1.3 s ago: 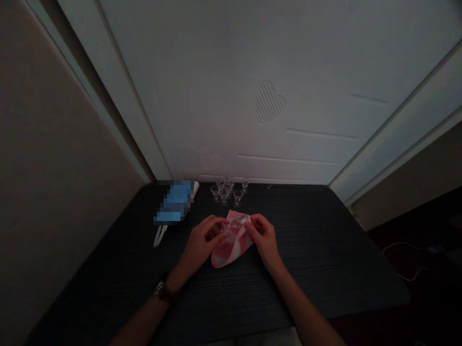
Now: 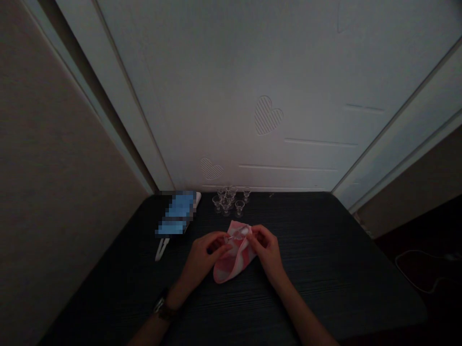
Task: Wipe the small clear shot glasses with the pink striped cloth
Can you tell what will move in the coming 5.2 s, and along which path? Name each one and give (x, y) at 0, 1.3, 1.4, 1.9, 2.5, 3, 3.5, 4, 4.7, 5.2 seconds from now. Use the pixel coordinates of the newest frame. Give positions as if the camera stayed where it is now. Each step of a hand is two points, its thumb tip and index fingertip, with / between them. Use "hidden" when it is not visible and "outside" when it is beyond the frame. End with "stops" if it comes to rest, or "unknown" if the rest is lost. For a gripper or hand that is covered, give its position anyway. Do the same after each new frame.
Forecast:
pink and white striped cloth: (234, 255) (236, 255) (236, 255) (236, 252) (236, 253) (235, 255) (235, 255) (240, 258) (241, 269) (241, 270)
small clear stemmed shot glass: (235, 237) (236, 240) (236, 240) (237, 239) (236, 237) (235, 236) (235, 235) (236, 243) (239, 277) (238, 279)
left hand: (230, 245)/(229, 239) (231, 246)/(230, 227) (232, 249)/(230, 227) (233, 248)/(233, 236) (232, 246)/(233, 238) (228, 241)/(230, 236) (229, 243)/(232, 231) (233, 253)/(233, 241) (236, 287)/(235, 268) (235, 288)/(235, 267)
right hand: (248, 235)/(247, 235) (247, 235)/(247, 237) (248, 235)/(248, 237) (249, 233)/(249, 235) (249, 234)/(250, 236) (246, 236)/(247, 238) (245, 235)/(245, 236) (247, 241)/(247, 241) (251, 278)/(249, 275) (253, 281)/(251, 275)

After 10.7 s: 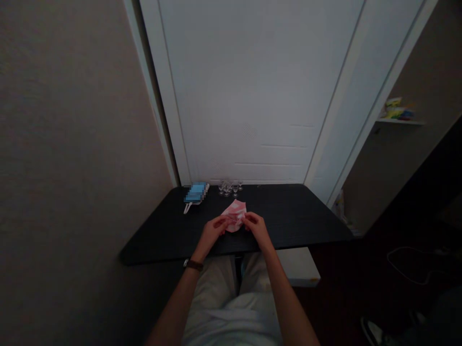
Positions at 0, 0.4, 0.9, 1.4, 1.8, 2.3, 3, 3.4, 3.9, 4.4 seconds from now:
pink and white striped cloth: (235, 214) (236, 215) (235, 215) (235, 216) (235, 215) (235, 218) (235, 219) (235, 219) (232, 210) (237, 224)
small clear stemmed shot glass: (233, 218) (234, 219) (233, 219) (234, 217) (233, 218) (232, 219) (233, 219) (232, 219) (226, 196) (232, 205)
left hand: (230, 222)/(232, 220) (232, 226)/(231, 218) (230, 223)/(230, 218) (230, 224)/(229, 216) (229, 223)/(228, 215) (229, 222)/(228, 214) (228, 220)/(228, 218) (230, 223)/(228, 216) (222, 203)/(220, 195) (220, 215)/(220, 206)
right hand: (242, 219)/(241, 218) (244, 218)/(243, 219) (243, 219)/(243, 220) (243, 220)/(244, 220) (241, 219)/(244, 220) (242, 219)/(243, 219) (242, 219)/(242, 219) (242, 219)/(243, 220) (238, 197)/(237, 195) (250, 208)/(250, 200)

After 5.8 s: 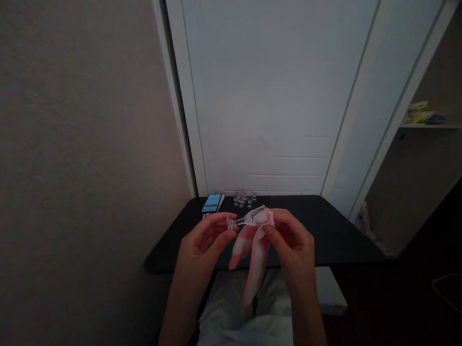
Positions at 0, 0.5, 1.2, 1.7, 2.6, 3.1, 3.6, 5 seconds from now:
small clear stemmed shot glass: (248, 218) (249, 218) (251, 219) (247, 225) (250, 222) (253, 225) stops
left hand: (233, 229)/(235, 220) (238, 231)/(235, 214) (243, 233)/(237, 211) (236, 227)/(238, 232) (246, 234)/(241, 216) (244, 235)/(242, 237) (249, 237)/(245, 221) (249, 235)/(246, 226)

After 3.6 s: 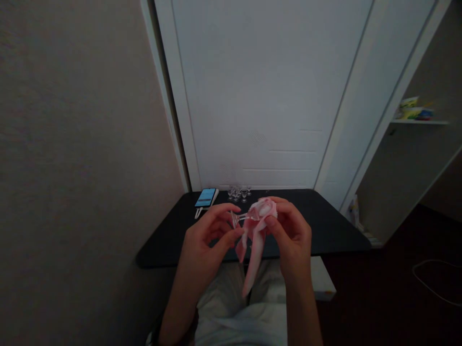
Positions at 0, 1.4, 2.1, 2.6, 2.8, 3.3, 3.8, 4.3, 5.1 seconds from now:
left hand: (242, 229)/(239, 214) (242, 227)/(240, 218) (236, 225)/(238, 225) (240, 229)/(240, 213) (239, 230)/(239, 213) (238, 230)/(239, 228) (244, 235)/(237, 212) (236, 229)/(238, 228) (243, 233)/(241, 218)

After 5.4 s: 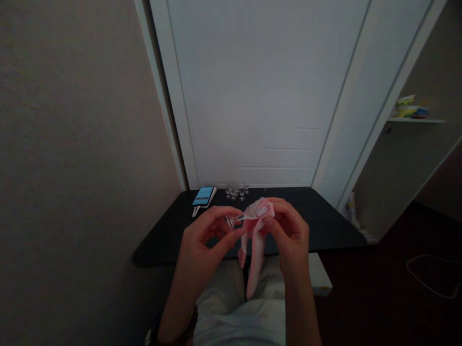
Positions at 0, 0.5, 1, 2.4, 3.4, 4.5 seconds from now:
pink and white striped cloth: (256, 235) (254, 237) (262, 231) (259, 224) (259, 233) (266, 239)
small clear stemmed shot glass: (245, 215) (243, 216) (238, 205) (244, 221) (247, 222) (258, 219)
left hand: (242, 230)/(238, 216) (233, 223)/(236, 221) (233, 222)/(229, 214) (246, 231)/(247, 222) (246, 233)/(245, 224) (254, 231)/(252, 213)
right hand: (267, 218)/(264, 213) (264, 221)/(260, 217) (277, 211)/(272, 211) (280, 206)/(272, 215) (267, 215)/(269, 212) (275, 209)/(271, 215)

